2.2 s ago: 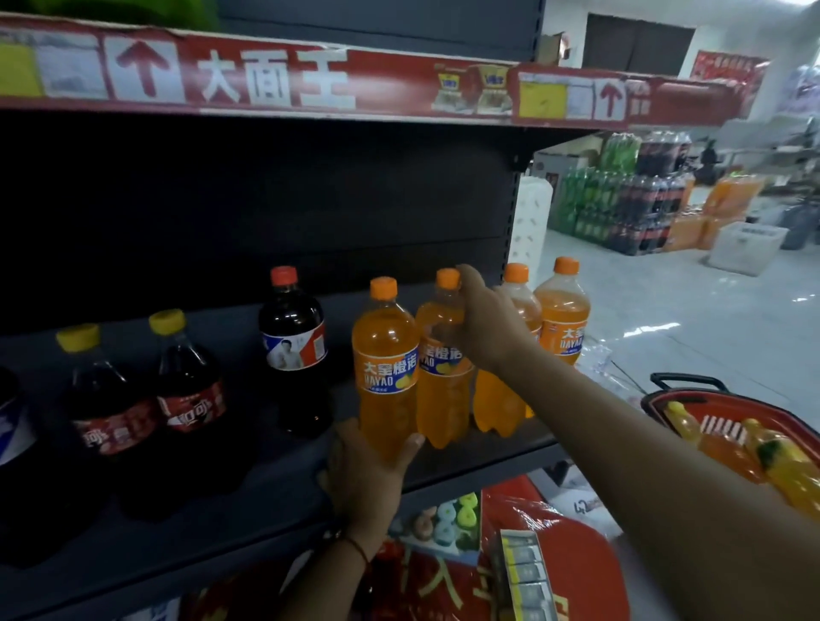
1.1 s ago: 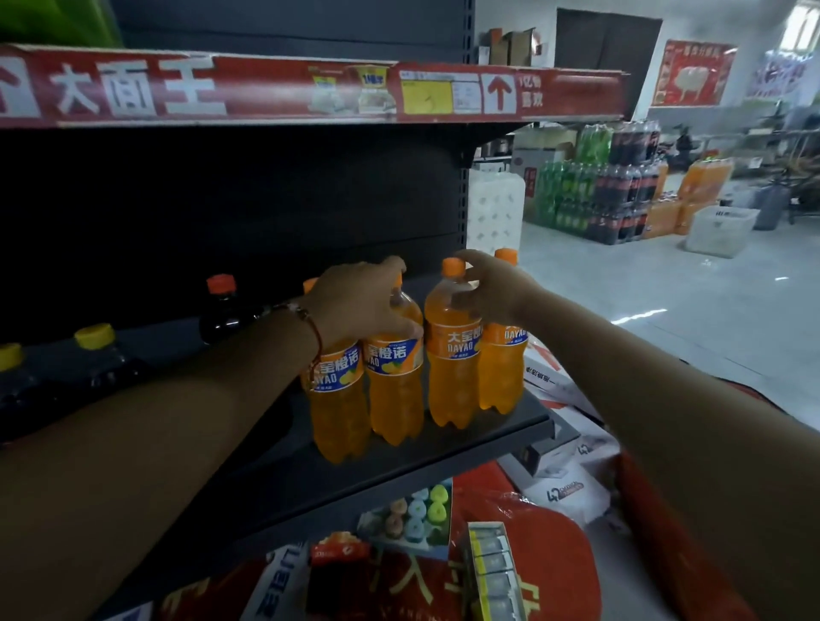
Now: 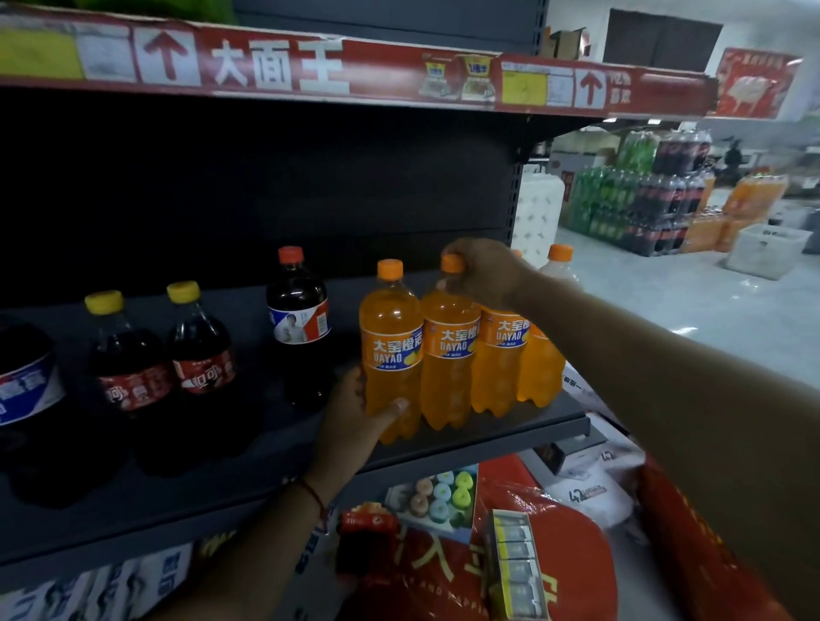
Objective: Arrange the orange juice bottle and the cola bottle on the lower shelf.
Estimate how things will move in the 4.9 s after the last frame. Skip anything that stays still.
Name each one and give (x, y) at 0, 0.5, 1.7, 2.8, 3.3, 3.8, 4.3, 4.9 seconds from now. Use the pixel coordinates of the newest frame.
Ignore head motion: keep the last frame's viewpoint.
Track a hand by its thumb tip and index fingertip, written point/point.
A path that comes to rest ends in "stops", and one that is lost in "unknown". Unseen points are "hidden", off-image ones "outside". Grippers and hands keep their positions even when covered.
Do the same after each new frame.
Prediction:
orange soda bottle: (450, 347) (429, 351) stops
red-capped Dayao cola bottle: (301, 329) (301, 329) (304, 367) (295, 368) (295, 368) (295, 368) (315, 364) (321, 363)
red-capped Dayao cola bottle: (28, 397) (28, 397) (28, 397) (33, 396) outside (208, 371) (272, 366) (270, 367)
yellow-capped cola bottle: (204, 371) (204, 371) (208, 383) (197, 385) (166, 376) stops
left hand: (408, 399)/(386, 367) (207, 320)/(148, 253) (218, 302)/(208, 287) (40, 367)/outside outside (219, 358)/(170, 321) (280, 438)/(247, 379) (286, 440)/(266, 387)
right hand: (439, 283)/(442, 256) (279, 273)/(287, 229) (260, 292)/(301, 281) (169, 317)/(210, 240) (141, 329)/(167, 321) (229, 276)/(250, 251) (293, 308)/(313, 254) (296, 310)/(316, 254)

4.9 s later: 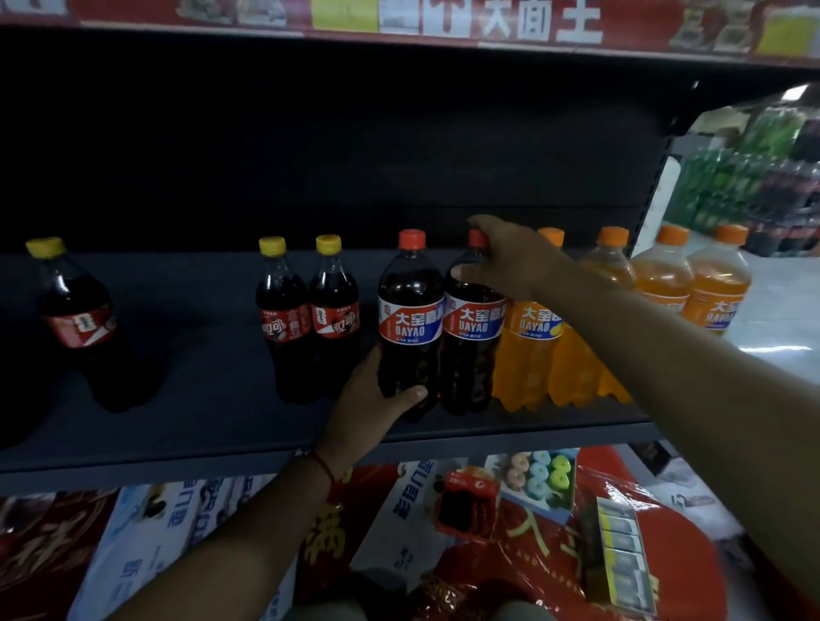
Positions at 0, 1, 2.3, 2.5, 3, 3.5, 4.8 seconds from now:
yellow-capped cola bottle: (334, 320) (351, 337) (342, 336) stops
yellow-capped cola bottle: (286, 323) (294, 339) (284, 335) stops
yellow-capped cola bottle: (82, 327) (82, 327) (62, 332) (92, 335) (197, 342) (234, 341) (237, 341)
yellow-capped cola bottle: outside outside outside outside (125, 341) (166, 342) hidden
left hand: (430, 390)/(410, 340) (319, 389)/(311, 357) (6, 409)/outside (35, 409)/(22, 391) (156, 398)/(159, 368) (187, 399)/(181, 367) outside
right hand: (454, 270)/(470, 219) (340, 276)/(353, 267) (31, 276)/(29, 250) (62, 272)/(80, 249) (162, 284)/(184, 270) (205, 278)/(228, 271) outside

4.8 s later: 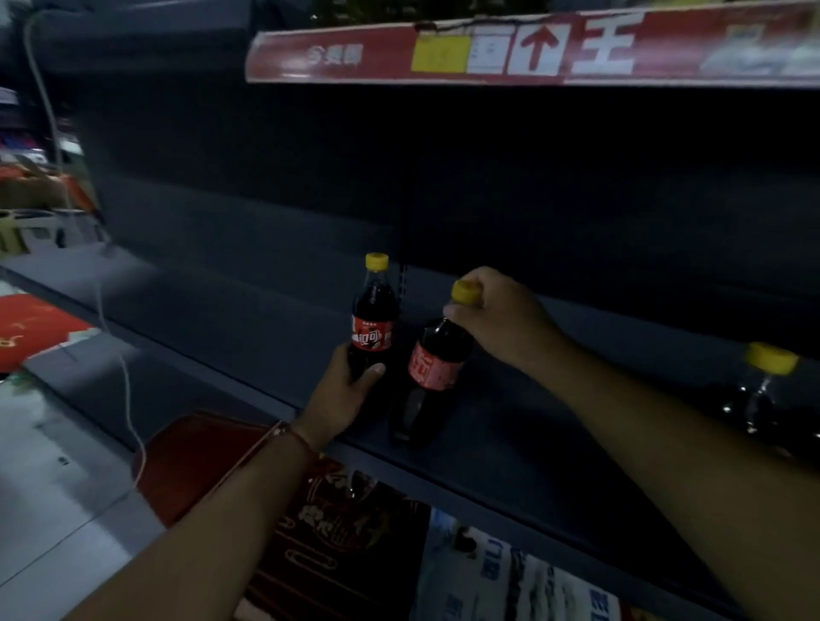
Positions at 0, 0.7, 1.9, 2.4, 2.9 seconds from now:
yellow-capped cola bottle: (437, 365) (622, 435) (639, 434) stops
yellow-capped cola bottle: (372, 334) (546, 401) (565, 408) (573, 419) (573, 419)
left hand: (383, 364)/(368, 342) (546, 449)/(530, 401) (568, 478)/(547, 412) (667, 433)/(708, 300) (659, 430)/(691, 317)
right hand: (445, 305)/(455, 295) (610, 344)/(692, 354) (668, 376)/(645, 340) (729, 423)/(728, 322) (734, 416)/(732, 324)

